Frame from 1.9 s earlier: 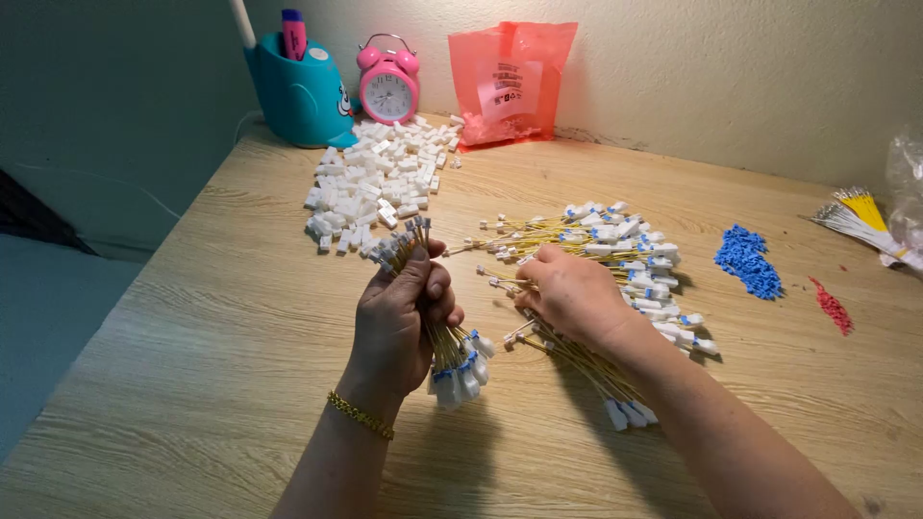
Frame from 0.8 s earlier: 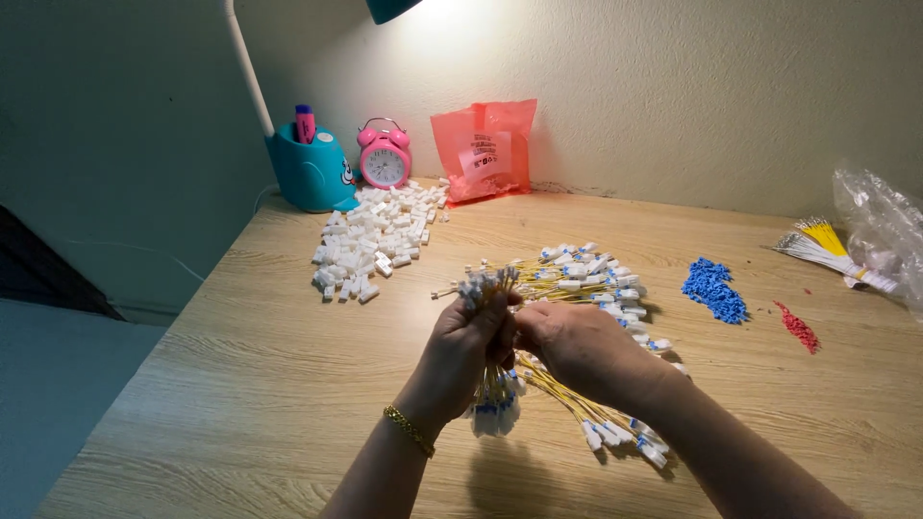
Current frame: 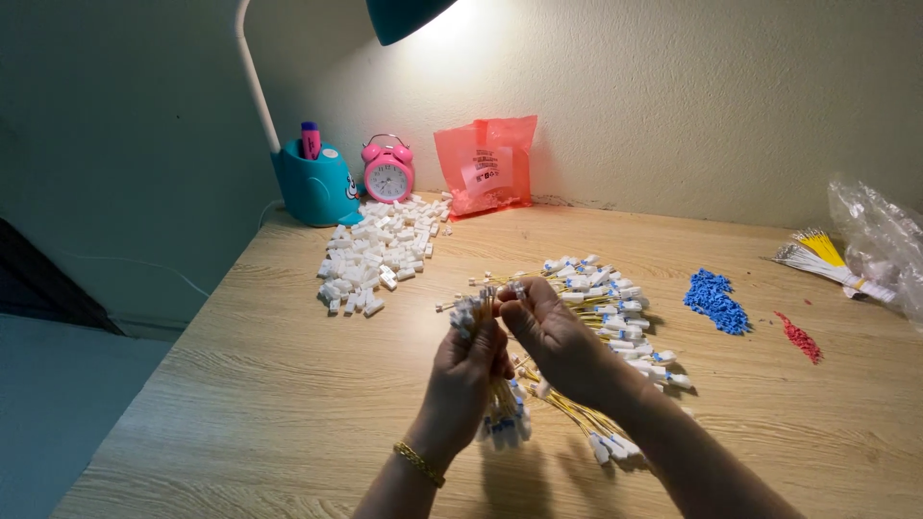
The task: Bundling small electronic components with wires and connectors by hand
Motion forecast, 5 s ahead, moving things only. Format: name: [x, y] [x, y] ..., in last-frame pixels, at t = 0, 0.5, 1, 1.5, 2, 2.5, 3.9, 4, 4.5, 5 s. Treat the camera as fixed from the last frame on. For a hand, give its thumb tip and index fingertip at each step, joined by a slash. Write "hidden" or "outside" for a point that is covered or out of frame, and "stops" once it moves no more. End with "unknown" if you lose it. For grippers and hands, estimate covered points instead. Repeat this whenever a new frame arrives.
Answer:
bundle of yellow wires with white connectors: [490, 372] [461, 361] [412, 351] [409, 355] [416, 359] [414, 360] [445, 351] [464, 351] [494, 348] [527, 379]
small bunch of yellow connector wires: hidden hidden hidden hidden hidden hidden [631, 336] [633, 358] [622, 371] [581, 370]
left hand: [494, 324]/[507, 315] [461, 336]/[479, 306] [390, 295]/[405, 296] [388, 301]/[405, 300] [394, 305]/[411, 304] [398, 306]/[410, 307] [442, 285]/[454, 287] [472, 286]/[480, 289] [508, 296]/[518, 293] [543, 317]/[556, 331]
right hand: [507, 307]/[499, 305] [447, 337]/[462, 269] [499, 343]/[508, 330] [528, 240]/[528, 248] [521, 358]/[531, 353] [591, 381]/[595, 356] [611, 316]/[588, 325] [602, 333]/[578, 339] [598, 369]/[587, 375] [554, 360]/[555, 371]

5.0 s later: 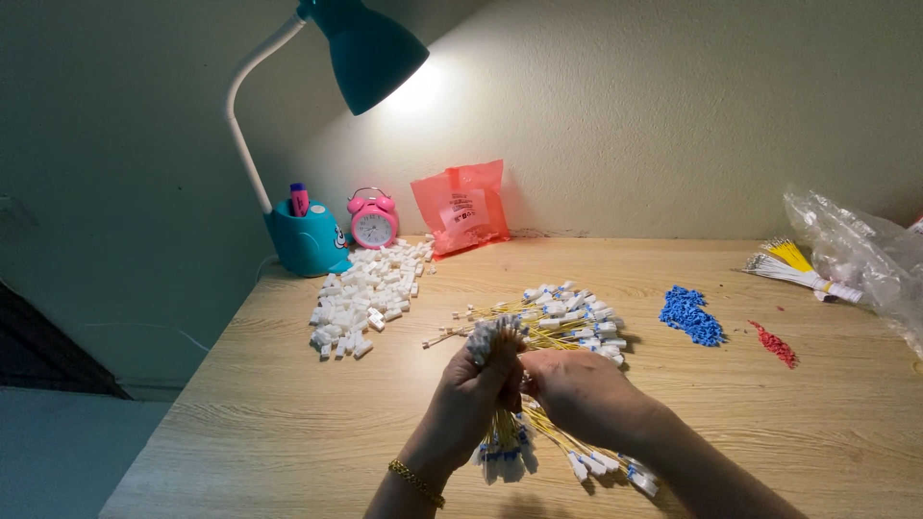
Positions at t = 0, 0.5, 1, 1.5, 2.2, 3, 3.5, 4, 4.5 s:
bundle of yellow wires with white connectors: [500, 404] [490, 388] [463, 383] [446, 401] [434, 408] [431, 405] [443, 384] [480, 383] [494, 384]
small bunch of yellow connector wires: [555, 392] [517, 362] hidden hidden hidden hidden hidden hidden hidden
left hand: [510, 343]/[526, 355] [492, 353]/[504, 339] [470, 359]/[480, 365] [437, 338]/[455, 338] [411, 348]/[434, 349] [413, 351]/[432, 344] [428, 310]/[450, 317] [477, 325]/[493, 326] [495, 340]/[510, 333]
right hand: [529, 384]/[532, 395] [495, 337]/[490, 340] [467, 358]/[484, 311] [530, 302]/[523, 296] [575, 307]/[567, 305] [563, 329]/[564, 329] [551, 337]/[543, 348] [554, 355]/[550, 357] [507, 321]/[498, 332]

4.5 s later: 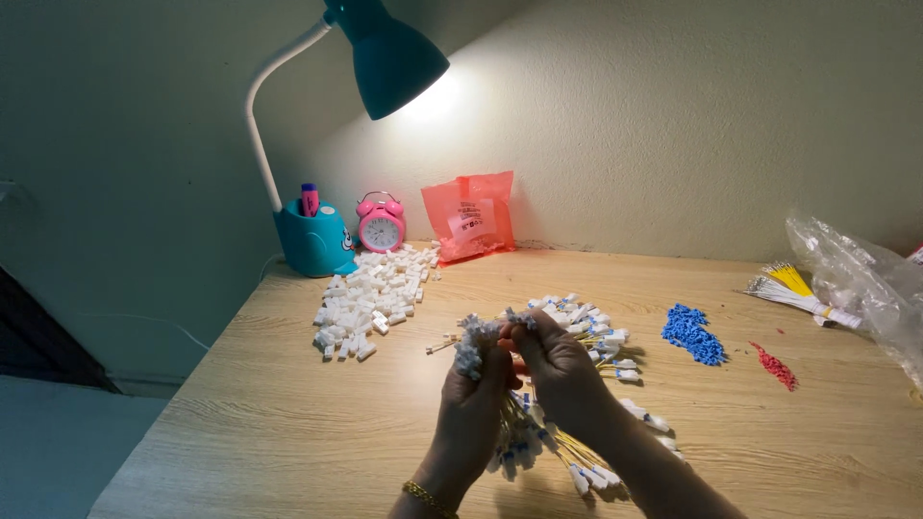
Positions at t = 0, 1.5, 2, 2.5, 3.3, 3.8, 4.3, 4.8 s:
bundle of yellow wires with white connectors: [498, 392] [443, 402] [439, 407] [437, 411] [440, 418] [420, 366] [456, 359] [445, 369]
small bunch of yellow connector wires: hidden hidden [587, 367] [594, 392] [587, 333] [584, 321] [568, 348] [557, 348]
left hand: [501, 348]/[515, 342] [432, 346]/[451, 344] [443, 359]/[450, 339] [447, 362]/[454, 346] [447, 364]/[458, 353] [423, 311]/[437, 307] [476, 309]/[487, 308] [449, 312]/[460, 310]
right hand: [514, 330]/[504, 341] [564, 381]/[573, 382] [577, 348]/[564, 349] [557, 373]/[549, 351] [571, 316]/[562, 321] [572, 309]/[554, 314] [539, 331]/[546, 338] [547, 333]/[549, 346]

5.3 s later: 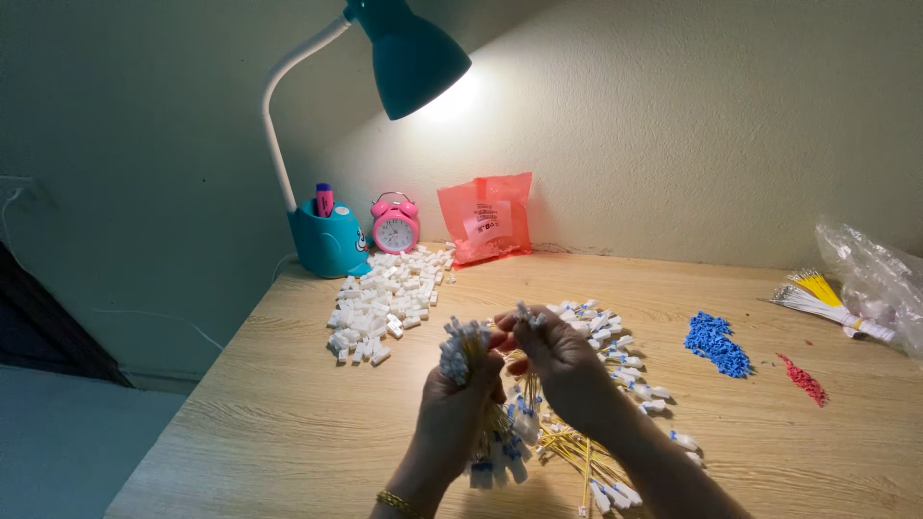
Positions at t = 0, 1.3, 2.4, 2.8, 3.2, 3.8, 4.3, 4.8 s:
bundle of yellow wires with white connectors: [486, 404] [460, 418] [446, 412] [464, 433] [445, 420] [460, 434] [403, 400] [387, 395]
small bunch of yellow connector wires: hidden hidden hidden hidden hidden hidden [583, 441] [561, 436]
left hand: [496, 356]/[507, 340] [459, 360]/[475, 359] [434, 348]/[456, 350] [463, 364]/[488, 371] [436, 352]/[461, 358] [454, 363]/[478, 369] [378, 332]/[401, 330] [361, 330]/[384, 325]
right hand: [518, 326]/[500, 328] [578, 349]/[560, 327] [621, 388]/[602, 380] [546, 408]/[535, 404] [532, 381]/[529, 390] [530, 403]/[524, 397] [558, 422]/[569, 419] [518, 420]/[530, 420]

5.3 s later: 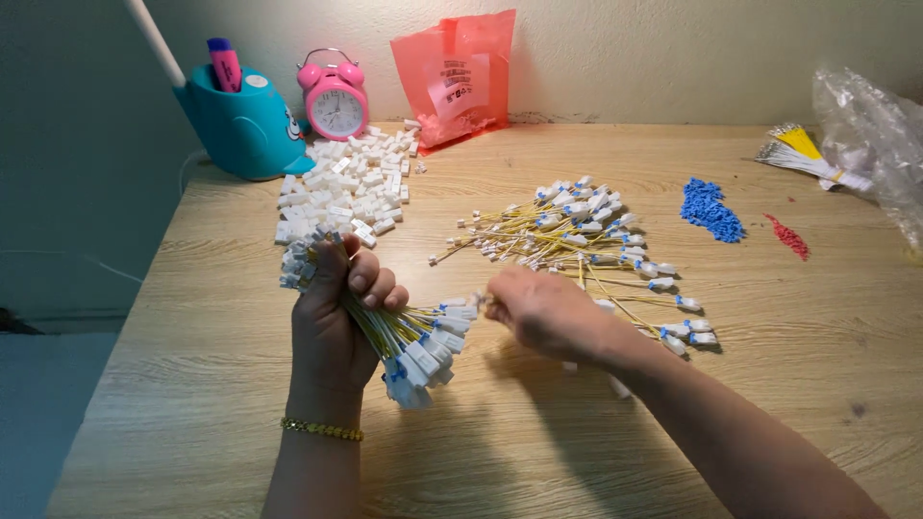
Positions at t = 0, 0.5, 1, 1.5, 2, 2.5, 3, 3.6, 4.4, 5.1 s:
bundle of yellow wires with white connectors: [378, 320] [383, 322] [382, 323] [380, 323] [383, 322] [382, 325] [384, 325] [389, 327] [391, 328] [397, 330]
small bunch of yellow connector wires: [541, 326] [683, 229] [689, 234] [542, 331] [566, 353] [577, 399] [574, 379] [572, 360] [606, 338] [598, 346]
left hand: [324, 247]/[356, 234] [330, 246]/[361, 235] [332, 249]/[362, 238] [327, 249]/[358, 236] [328, 249]/[364, 236] [333, 250]/[361, 247] [334, 253]/[369, 242] [340, 253]/[375, 244] [348, 255]/[382, 246] [353, 256]/[388, 248]
right hand: [486, 311]/[501, 309] [689, 171]/[681, 184] [687, 177]/[676, 214] [488, 329]/[500, 320] [532, 349]/[542, 343] [549, 403]/[559, 387] [537, 380]/[552, 370] [522, 369]/[540, 353] [558, 353]/[597, 331] [572, 356]/[590, 348]

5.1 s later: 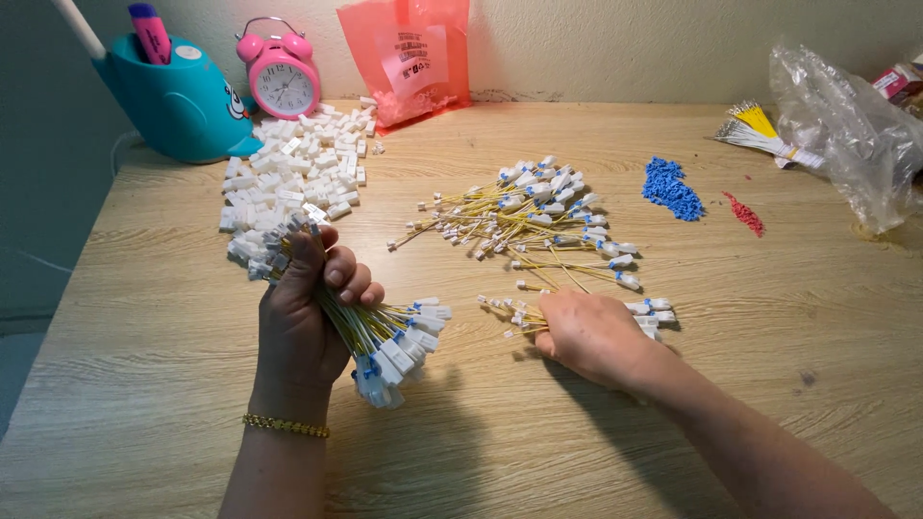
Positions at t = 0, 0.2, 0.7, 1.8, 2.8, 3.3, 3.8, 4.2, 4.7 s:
bundle of yellow wires with white connectors: [350, 317] [356, 318] [404, 347] [521, 324] [514, 353] [403, 318] stops
small bunch of yellow connector wires: [562, 326] [582, 322] [599, 316] [561, 284] hidden hidden hidden hidden hidden
left hand: [299, 240]/[336, 231] [307, 242]/[340, 235] [408, 262]/[426, 268] [536, 277]/[544, 274] [516, 307]/[506, 319] [369, 241]/[390, 233] stops
right hand: [537, 336]/[555, 328] [558, 322]/[574, 319] [595, 325]/[595, 337] [541, 254]/[506, 239] [475, 288]/[444, 259] [551, 265]/[566, 263] [555, 268]/[566, 270] [577, 277]/[576, 263] [577, 325]/[562, 259]

